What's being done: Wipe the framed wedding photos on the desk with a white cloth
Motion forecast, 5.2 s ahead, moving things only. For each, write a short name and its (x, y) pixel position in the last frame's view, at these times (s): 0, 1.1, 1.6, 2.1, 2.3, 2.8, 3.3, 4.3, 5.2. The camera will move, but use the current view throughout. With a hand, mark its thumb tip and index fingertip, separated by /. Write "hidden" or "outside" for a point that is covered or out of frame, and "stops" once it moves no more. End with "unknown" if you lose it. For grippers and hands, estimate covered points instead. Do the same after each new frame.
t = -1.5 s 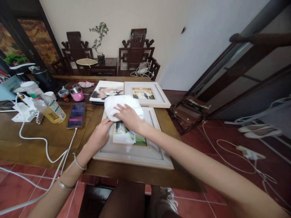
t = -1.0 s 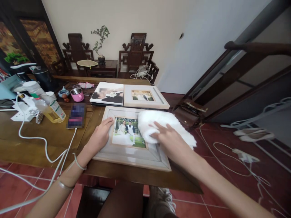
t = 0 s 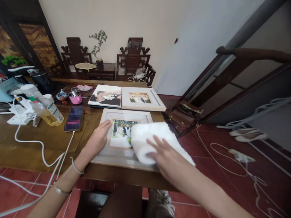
white cloth: (156, 140) (152, 162) (144, 111) (144, 155) (140, 125) (143, 148) (137, 119) (158, 134) (144, 114)
right hand: (163, 162)/(145, 156) (152, 190)/(132, 179) (143, 123)/(131, 117) (146, 180)/(126, 172) (138, 140)/(125, 132) (137, 173)/(122, 163) (134, 132)/(123, 125) (167, 151)/(148, 149) (159, 129)/(138, 125)

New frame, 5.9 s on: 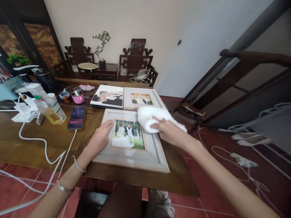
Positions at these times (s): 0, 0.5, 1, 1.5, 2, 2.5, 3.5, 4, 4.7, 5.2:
white cloth: (157, 119) (151, 134) (141, 144) (131, 116) (146, 154) (151, 114) (142, 118) (137, 137) (138, 161) (148, 122)
left hand: (105, 133)/(115, 123) (105, 133)/(115, 123) (106, 131)/(114, 122) (110, 125)/(111, 116) (112, 129)/(113, 121) (105, 133)/(114, 123) stops
right hand: (165, 131)/(148, 130) (156, 150)/(137, 143) (141, 163)/(126, 156) (126, 129)/(117, 123) (155, 179)/(131, 174) (149, 128)/(139, 123) (138, 134)/(128, 126) (137, 155)/(122, 147) (156, 182)/(129, 180) (150, 136)/(137, 133)

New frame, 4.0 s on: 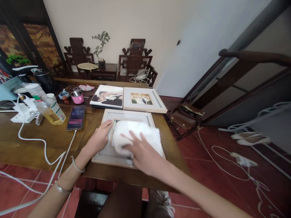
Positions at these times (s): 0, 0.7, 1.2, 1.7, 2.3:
white cloth: (136, 137) (137, 161) (148, 122) (181, 102) (156, 150)
right hand: (137, 155)/(122, 148) (156, 182)/(129, 180) (150, 136)/(137, 133) (194, 125)/(183, 128) (162, 169)/(142, 166)

